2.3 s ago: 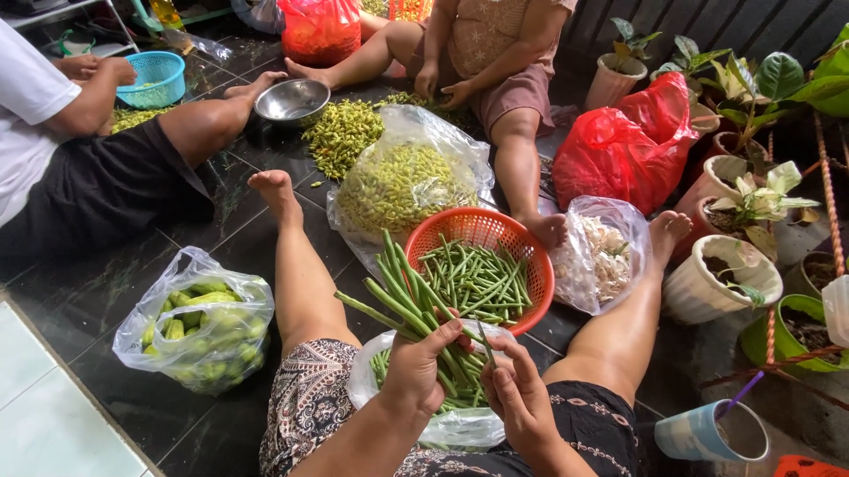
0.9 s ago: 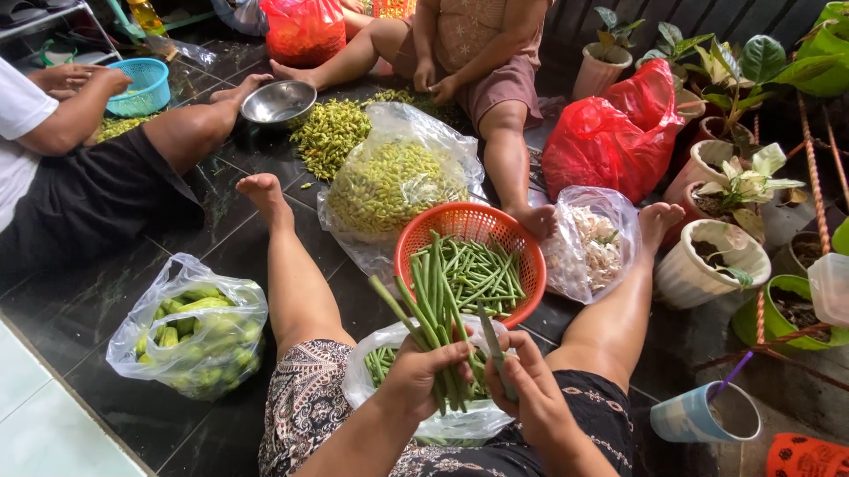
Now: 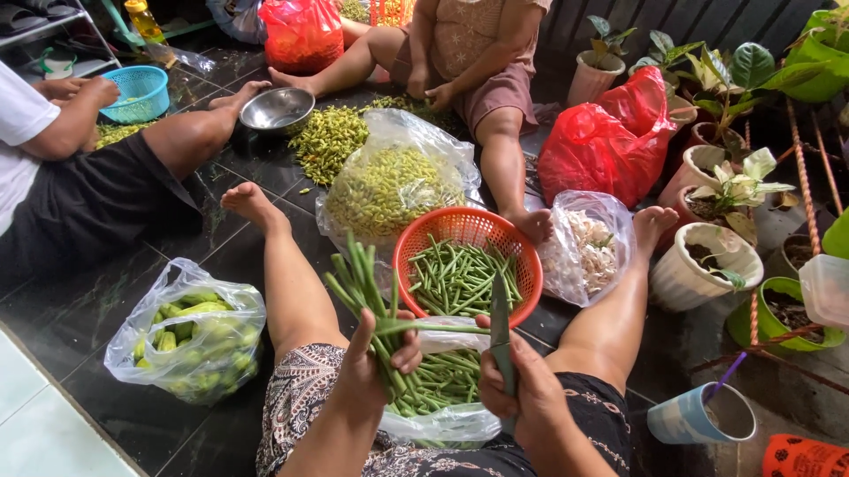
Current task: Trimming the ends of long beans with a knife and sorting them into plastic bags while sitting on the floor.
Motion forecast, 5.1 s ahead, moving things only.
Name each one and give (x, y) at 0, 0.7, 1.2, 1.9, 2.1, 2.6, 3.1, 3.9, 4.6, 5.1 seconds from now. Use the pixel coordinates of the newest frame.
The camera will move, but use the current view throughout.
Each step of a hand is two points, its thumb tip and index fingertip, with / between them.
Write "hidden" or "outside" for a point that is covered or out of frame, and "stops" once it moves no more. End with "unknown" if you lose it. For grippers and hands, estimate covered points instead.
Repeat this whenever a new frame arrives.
bunch of long green beans: (377, 318) (401, 332) (410, 335) (420, 334) (432, 344) (409, 329) (411, 332) (383, 316) (392, 326) (394, 327)
small grey-green knife: (500, 331) (478, 357) (469, 364) (466, 375) (479, 365) (488, 355) (495, 344) (461, 352) stops
left hand: (369, 317)/(415, 327) (426, 328)/(431, 330) (431, 331)/(432, 340) (444, 347)/(440, 346) (458, 374)/(456, 372) (435, 344)/(432, 342) (436, 333)/(439, 332) (406, 309)/(412, 309) (413, 316)/(421, 319) (418, 320)/(423, 324)
right hand: (511, 339)/(476, 318) (491, 383)/(480, 335) (480, 386)/(470, 351) (486, 392)/(468, 378) (493, 372)/(478, 361) (508, 365)/(474, 337) (474, 365)/(473, 320) (477, 367)/(461, 331) (472, 371)/(461, 341) (473, 367)/(460, 348)

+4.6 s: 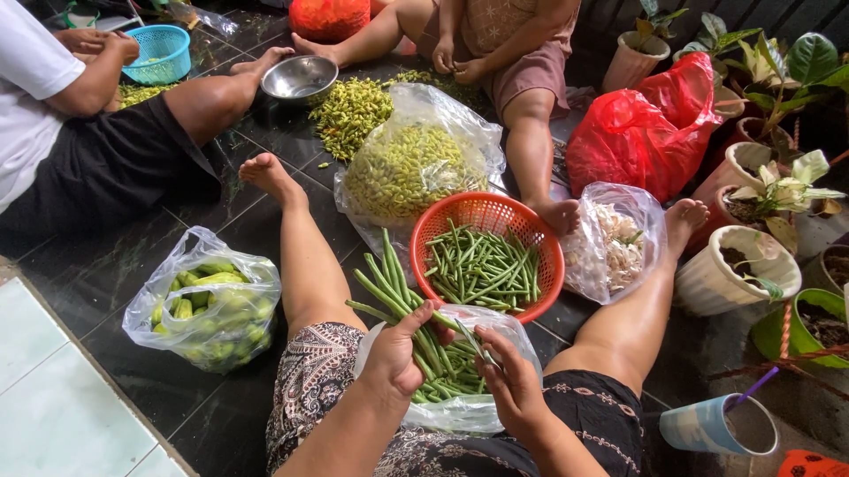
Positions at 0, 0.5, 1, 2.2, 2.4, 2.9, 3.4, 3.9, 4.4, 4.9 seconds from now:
bunch of long green beans: (409, 311) (410, 313) (413, 314) (414, 318) (426, 321) (409, 320) (411, 322) (400, 324) stops
left hand: (431, 303)/(438, 306) (436, 308)/(440, 312) (434, 308)/(437, 311) (439, 312)/(443, 322) (445, 315)/(454, 316) (433, 309)/(436, 316) (439, 315)/(443, 329) (439, 319)/(434, 324) (428, 312)/(423, 316) (436, 322)/(428, 327)
right hand: (489, 365)/(479, 334) (491, 362)/(479, 341) (488, 371)/(476, 328) (491, 357)/(478, 351) (495, 362)/(481, 357) (477, 372)/(468, 334) (479, 370)/(473, 338) (490, 364)/(473, 343) (485, 367)/(465, 336) (486, 359)/(472, 342)

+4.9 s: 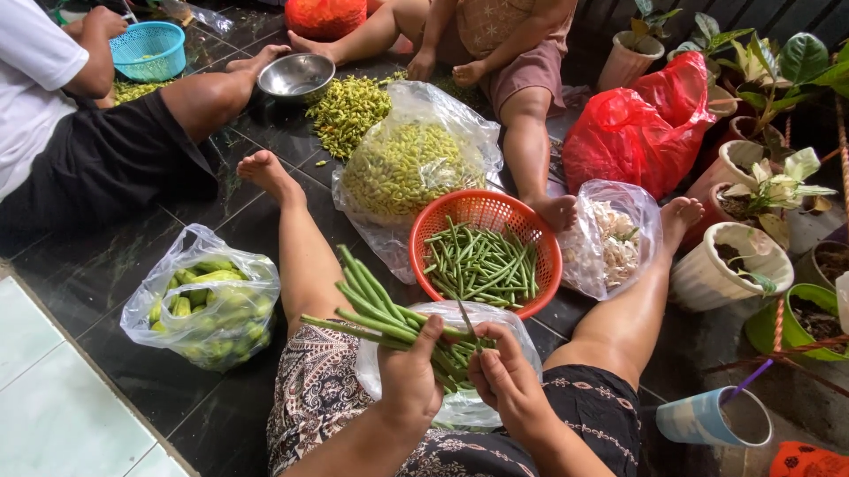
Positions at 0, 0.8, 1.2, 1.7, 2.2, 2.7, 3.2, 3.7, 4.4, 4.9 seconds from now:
bunch of long green beans: (397, 322) (437, 327) (441, 346) (400, 310) (412, 315) (415, 318) (413, 319) (419, 323) (442, 276) (448, 250)
small grey-green knife: (474, 338) (517, 329) (502, 351) (508, 334) (484, 342) (482, 362) (483, 361) (476, 363) (523, 342) (528, 352)
left hand: (437, 318)/(428, 323) (460, 358)/(479, 342) (453, 395)/(473, 371) (421, 311)/(435, 307) (441, 325)/(440, 318) (437, 321)/(432, 326) (441, 323)/(433, 327) (448, 329)/(437, 333) (471, 295)/(468, 297) (471, 254)/(476, 250)
right hand: (486, 354)/(472, 337) (526, 341)/(503, 323) (521, 356)/(494, 320) (524, 335)/(490, 304) (496, 354)/(477, 319) (479, 378)/(485, 335) (482, 376)/(479, 338) (488, 379)/(473, 356) (534, 351)/(516, 334) (530, 370)/(519, 346)

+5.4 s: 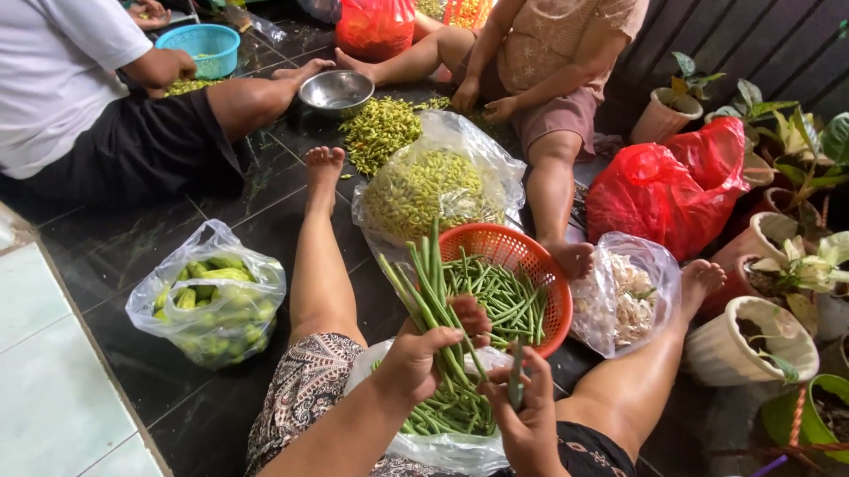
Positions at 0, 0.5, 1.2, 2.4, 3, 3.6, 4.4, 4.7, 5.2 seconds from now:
bunch of long green beans: (438, 311) (454, 331) (441, 332) (441, 333) (453, 336) (444, 336) (436, 339) (431, 339) (428, 340)
small grey-green knife: (516, 375) (534, 356) (497, 382) (494, 378) (525, 390) (482, 400) (491, 387) stops
left hand: (459, 334)/(473, 303) (492, 357)/(494, 348) (474, 337)/(461, 336) (483, 342)/(468, 346) (486, 370)/(472, 364) (471, 343)/(471, 339) (474, 347)/(467, 354) (475, 348)/(463, 354) (478, 355)/(462, 356)
right hand: (489, 387)/(512, 350) (507, 371)/(516, 337) (504, 403)/(502, 360) (502, 401)/(497, 370) (539, 401)/(508, 362) (493, 418)/(490, 387) (499, 408)/(496, 368) (504, 406)/(491, 369) (503, 396)/(493, 373)

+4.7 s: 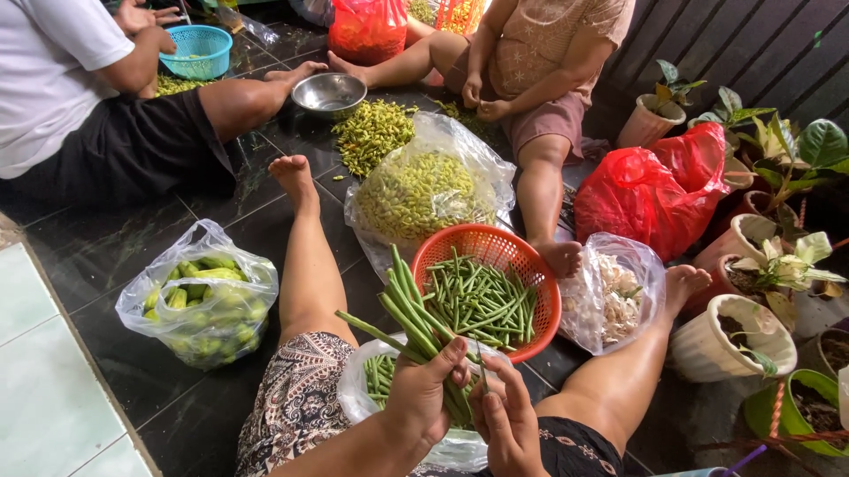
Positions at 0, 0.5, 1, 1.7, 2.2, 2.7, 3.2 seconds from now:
bunch of long green beans: (422, 331) (420, 332) (444, 342) (454, 360) (412, 320) (424, 332) (423, 334)
small grey-green knife: (483, 375) (483, 374) (495, 369) (521, 356) (541, 355) (484, 367) (478, 370)
left hand: (465, 340)/(454, 346) (468, 346)/(452, 347) (475, 357)/(465, 361) (459, 422)/(455, 403) (442, 334)/(446, 335) (453, 330)/(452, 344) (453, 332)/(455, 345)
right hand: (492, 395)/(481, 361) (492, 386)/(482, 364) (505, 382)/(489, 364) (496, 377)/(522, 336) (517, 352)/(524, 334) (491, 375)/(488, 339) (485, 379)/(478, 344)

